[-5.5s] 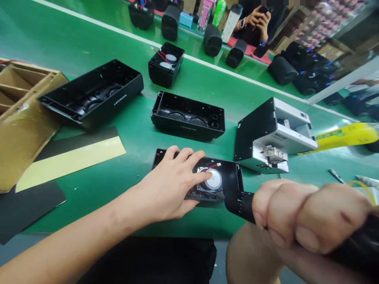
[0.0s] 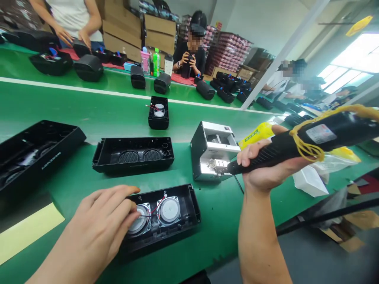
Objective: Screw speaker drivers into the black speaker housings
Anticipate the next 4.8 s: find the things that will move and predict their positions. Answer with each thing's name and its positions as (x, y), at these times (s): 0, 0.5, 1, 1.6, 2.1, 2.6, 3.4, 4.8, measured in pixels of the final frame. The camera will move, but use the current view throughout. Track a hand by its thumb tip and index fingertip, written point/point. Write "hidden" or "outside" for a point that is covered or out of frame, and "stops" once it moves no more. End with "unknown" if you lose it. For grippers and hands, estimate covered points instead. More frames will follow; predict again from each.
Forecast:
black electric screwdriver: (293, 145) (256, 179) (189, 241) (162, 227) (150, 250) (147, 245) (285, 142) (288, 137)
left hand: (134, 214)/(132, 217) (127, 212)/(139, 217) (131, 265)/(138, 222) (129, 250)/(135, 225) (130, 253)/(136, 225) (130, 253)/(137, 225) (125, 240)/(139, 220) (125, 240)/(140, 219)

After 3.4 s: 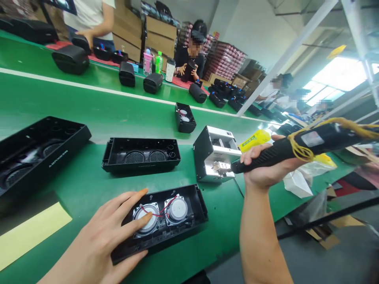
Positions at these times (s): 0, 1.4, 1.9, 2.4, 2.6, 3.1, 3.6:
black electric screwdriver: (287, 148) (288, 144) (306, 185) (213, 219) (136, 247) (134, 238) outside
black housing with two drivers: (160, 219) (160, 219) (158, 218) (157, 219) (155, 219) (151, 220) (151, 223)
left hand: (137, 238)/(151, 219) (136, 238)/(152, 217) (128, 244)/(149, 217) (134, 252)/(149, 222) (134, 254)/(149, 222) (134, 255)/(150, 222) (135, 258)/(149, 224)
right hand: (317, 155)/(271, 138) (317, 153)/(266, 137) outside/(318, 146) unknown

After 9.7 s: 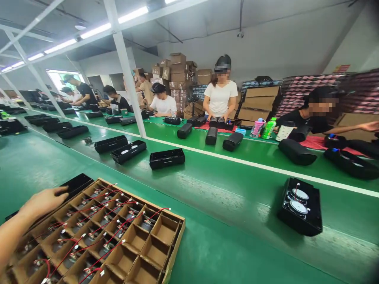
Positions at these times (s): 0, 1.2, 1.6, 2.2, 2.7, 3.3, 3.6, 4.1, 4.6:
empty black speaker housing: hidden (256, 239) outside outside outside outside stops
empty black speaker housing: (62, 193) (54, 200) stops
speaker driver with red wire: hidden hidden hidden hidden (147, 220) hidden outside outside hidden
left hand: (78, 184)/(72, 185) (254, 267)/(261, 269) outside (152, 218)/(151, 208) (153, 207)/(154, 197) outside outside outside outside

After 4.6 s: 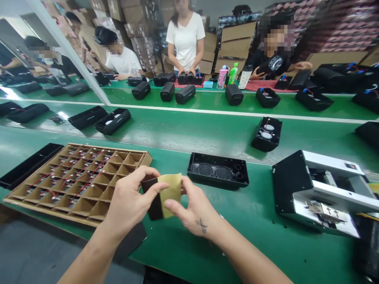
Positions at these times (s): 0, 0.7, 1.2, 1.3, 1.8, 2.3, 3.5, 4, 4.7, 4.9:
black foam sheet with yellow backing: (163, 196) (189, 224) (177, 221) (175, 226) (166, 229) (172, 211) (154, 213) stops
black foam sheet: (130, 241) hidden hidden hidden hidden hidden (130, 233) (135, 233) stops
thin black foam strip: hidden hidden hidden hidden hidden (167, 252) hidden hidden (277, 253) (223, 219)
cardboard divider tray: (80, 183) (80, 183) (80, 183) (80, 183) (80, 183) (80, 183) (73, 184) (81, 190) (133, 186) (133, 186)
left hand: (162, 181)/(156, 183) (175, 199)/(184, 203) (170, 200)/(168, 220) (165, 202)/(167, 219) (156, 202)/(154, 224) (157, 201)/(152, 203) (113, 206)/(116, 198) (128, 213)/(128, 201) (211, 223)/(210, 220) (209, 226)/(210, 224)
right hand: (168, 200)/(171, 185) (186, 203)/(183, 198) (175, 202)/(175, 201) (172, 204)/(171, 203) (164, 206)/(161, 211) (221, 250)/(219, 259) (130, 221)/(135, 214) (134, 264)/(126, 266) (258, 226)/(247, 220) (225, 219)/(225, 221)

